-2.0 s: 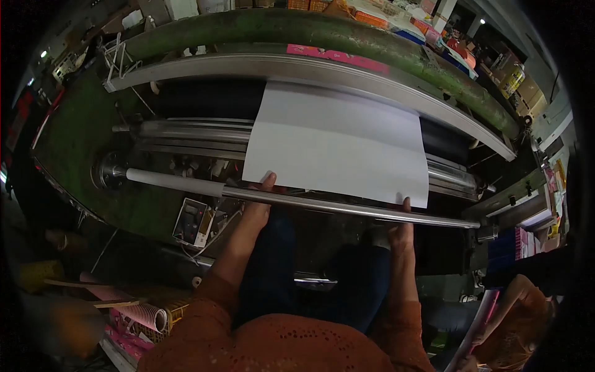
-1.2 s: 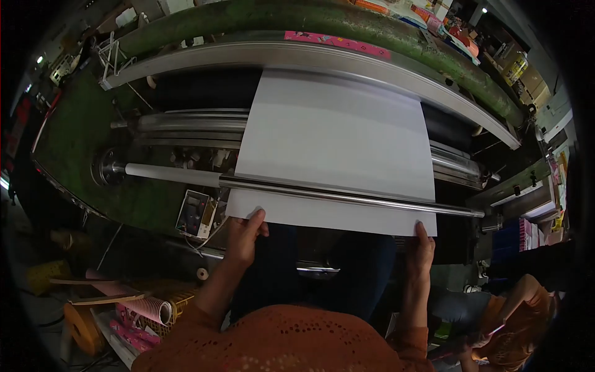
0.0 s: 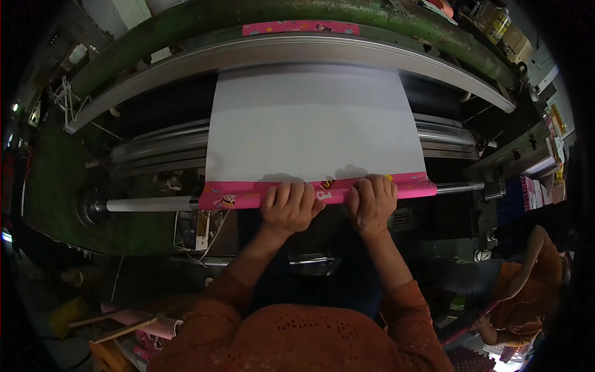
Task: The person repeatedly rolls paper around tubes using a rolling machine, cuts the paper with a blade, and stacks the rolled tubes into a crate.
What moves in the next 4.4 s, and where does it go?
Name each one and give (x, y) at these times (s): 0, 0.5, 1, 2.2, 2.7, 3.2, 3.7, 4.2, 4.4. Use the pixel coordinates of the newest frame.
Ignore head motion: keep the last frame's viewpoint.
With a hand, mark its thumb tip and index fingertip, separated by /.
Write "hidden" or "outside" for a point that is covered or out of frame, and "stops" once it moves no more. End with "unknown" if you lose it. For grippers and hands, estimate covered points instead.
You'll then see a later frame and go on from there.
pink patterned wrapping paper roll: (321, 193) (327, 200) (330, 197) (317, 189) (317, 189) (317, 189) (317, 189) (286, 202) (291, 201)
small metal cutting blade: hidden hidden hidden (340, 34) (357, 251) (351, 250) (329, 223) (214, 150) (209, 155)
left hand: (324, 196)/(305, 183) (309, 167)/(306, 163) (302, 153)/(291, 120) (284, 240)/(278, 231) (286, 242)/(281, 233) (287, 243)/(283, 232) (287, 243)/(282, 234) (268, 220)/(255, 200) (269, 212)/(257, 196)
right hand: (352, 186)/(359, 182) (350, 167)/(355, 158) (343, 192)/(360, 158) (352, 51)/(352, 58) (352, 254)/(354, 252) (353, 254)/(354, 251) (326, 228)/(327, 224) (222, 150)/(222, 146) (218, 154)/(217, 151)

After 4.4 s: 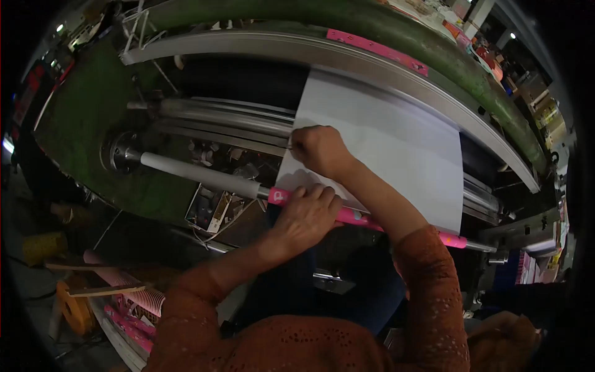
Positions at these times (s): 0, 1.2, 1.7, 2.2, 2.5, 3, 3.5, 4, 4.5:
pink patterned wrapping paper roll: (364, 219) (509, 254) (501, 333) (501, 333) (501, 333) (501, 333) hidden hidden hidden
pink patterned wrapping paper roll: hidden (380, 138) (380, 138) (380, 138) (375, 155) (372, 181) (369, 215) (369, 211) (367, 221)
small metal cutting blade: (286, 146) (507, 280) (520, 136) (491, 82) stops
left hand: (336, 223)/(332, 204) (492, 248)/(492, 245) (399, 261)/(403, 255) (313, 177)/(320, 180) (307, 181)/(302, 174) (298, 216)/(301, 217) (306, 211)/(306, 204) (381, 227)/(376, 208) (385, 211)/(373, 207)
right hand: (299, 150)/(297, 146) (502, 285)/(502, 284) (520, 140)/(516, 142) (406, 240)/(395, 239) (444, 219)/(439, 214) (441, 247)/(439, 248) (444, 242)/(449, 236) (420, 224)/(427, 220) (411, 218)/(417, 215)

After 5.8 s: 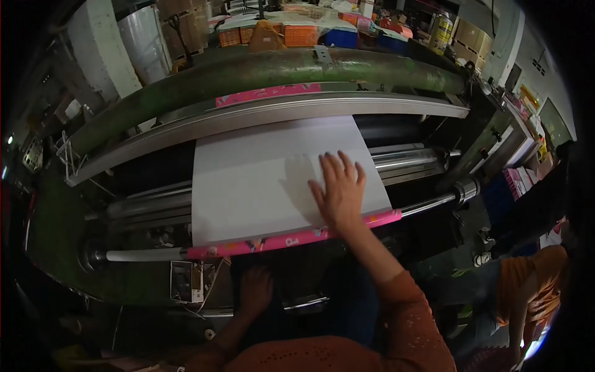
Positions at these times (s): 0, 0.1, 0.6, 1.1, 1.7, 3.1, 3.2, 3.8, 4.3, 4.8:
pink patterned wrapping paper roll: (297, 238) (292, 235) (292, 235) (292, 235) (292, 235) (280, 231) (306, 231) (477, 186) (469, 317) (469, 317)
small metal cutting blade: (323, 57) (323, 57) (288, 96) (325, 279) (317, 289) (279, 196) (349, 184) (453, 213) (398, 108) (329, 55)
left hand: (270, 282)/(267, 274) (271, 281)/(268, 274) (269, 282)/(266, 277) (273, 282)/(270, 278) (273, 282)/(270, 278) (253, 259)/(240, 240) (247, 257)/(237, 241) (431, 206)/(428, 201) (363, 262)/(367, 250) (230, 227)/(238, 224)
right hand: (315, 182)/(324, 156) (332, 138)/(341, 123) (299, 106)/(302, 106) (322, 288)/(324, 282) (321, 292)/(323, 288) (290, 199)/(294, 196) (356, 184)/(360, 183) (451, 218)/(452, 217) (405, 121)/(406, 124) (313, 256)/(309, 258)

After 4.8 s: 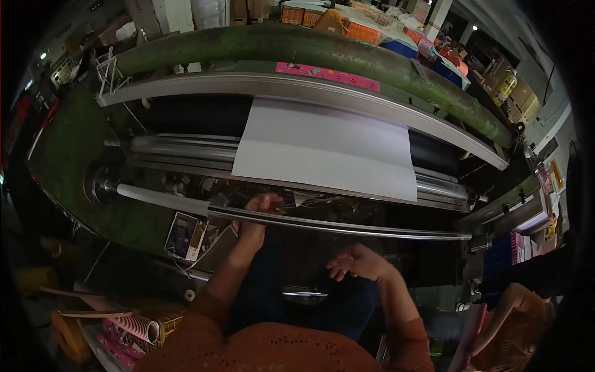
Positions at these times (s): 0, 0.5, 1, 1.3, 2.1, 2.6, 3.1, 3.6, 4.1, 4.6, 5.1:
pink patterned wrapping paper roll: (327, 151) (326, 165) (326, 187) (329, 190) (320, 222) (324, 232) (325, 230) (323, 230) (323, 223) stops
small metal cutting blade: (420, 71) (420, 71) (420, 71) (420, 71) (420, 71) (420, 71) (420, 71) (420, 71) (421, 71) (324, 264) (338, 278)
left hand: (266, 197)/(274, 196) (260, 200)/(261, 201) (255, 233)/(260, 239) (249, 237)/(254, 240) (325, 229)/(314, 212) (319, 211)/(314, 204) (329, 203)/(328, 174) (291, 263)/(290, 251) (283, 256)/(278, 249) stops
right hand: (345, 249)/(338, 250) (399, 216)/(394, 213) (397, 243)/(396, 247) (408, 257)/(421, 249) (350, 225)/(360, 221) (354, 209)/(360, 201) (355, 226)/(370, 202) (344, 218)/(360, 193) (424, 74)/(428, 88) (325, 264)/(326, 262) (338, 281)/(341, 279)

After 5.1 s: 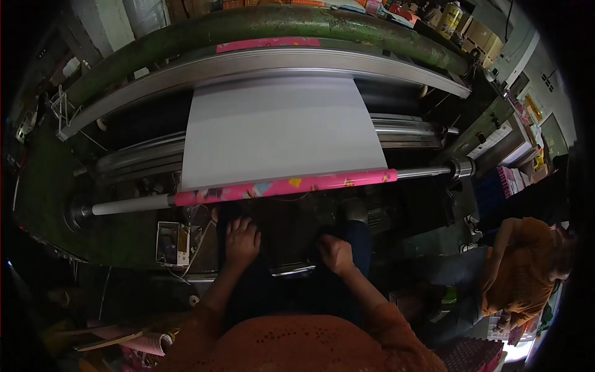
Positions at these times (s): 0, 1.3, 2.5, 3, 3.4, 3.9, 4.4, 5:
pink patterned wrapping paper roll: (286, 187) (197, 186) (464, 153) (485, 287) (485, 287) (485, 287) (485, 287) hidden
pink patterned wrapping paper roll: hidden hidden (278, 118) (278, 118) (278, 118) (279, 135) (280, 149) (276, 171)
small metal cutting blade: (317, 242) (186, 157) (452, 178) (388, 38) (337, 13) stops
left hand: (259, 234)/(254, 229) (230, 202)/(216, 184) (410, 174)/(409, 174) (360, 219)/(363, 207) (226, 185)/(234, 182) (209, 178)/(206, 171) (210, 209)/(214, 207) (195, 204)/(197, 198)
right hand: (319, 245)/(322, 242) (195, 155)/(195, 152) (450, 185)/(451, 184) (392, 48)/(394, 54) (308, 186)/(307, 192) (356, 162)/(353, 159) (363, 189)/(361, 192) (359, 192)/(367, 182)

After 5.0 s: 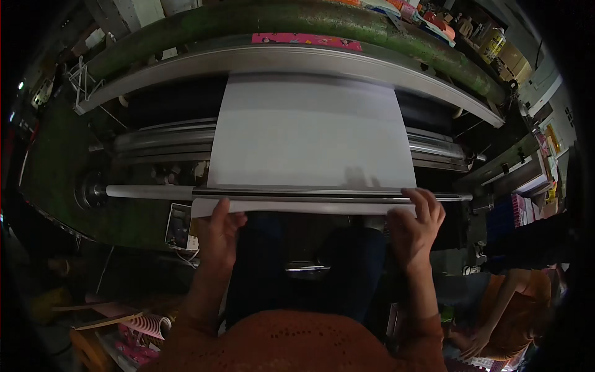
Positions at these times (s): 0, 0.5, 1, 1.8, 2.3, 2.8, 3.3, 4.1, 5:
pink patterned wrapping paper roll: (311, 177) (313, 190) (315, 196) (323, 198) (315, 194) (315, 194) (315, 194) (315, 194) (296, 198)
small metal cutting blade: (394, 22) (394, 22) (394, 22) (394, 22) (394, 22) (388, 20) (349, 249) (339, 249) (211, 148)
left hand: (225, 203)/(226, 195) (310, 202)/(300, 184) (307, 186)/(295, 184) (353, 223)/(361, 224) (394, 348)/(391, 364) (352, 364)/outside (297, 247)/(292, 247) (285, 242)/(280, 236) (269, 209)/(255, 185)
right hand: (394, 213)/(403, 204) (358, 188)/(364, 180) (346, 181)/(354, 182) (351, 161)/(367, 136) (368, 124)/(381, 106) (384, 29)/(383, 39) (345, 252)/(348, 249) (347, 253)/(349, 252) (225, 149)/(225, 147)

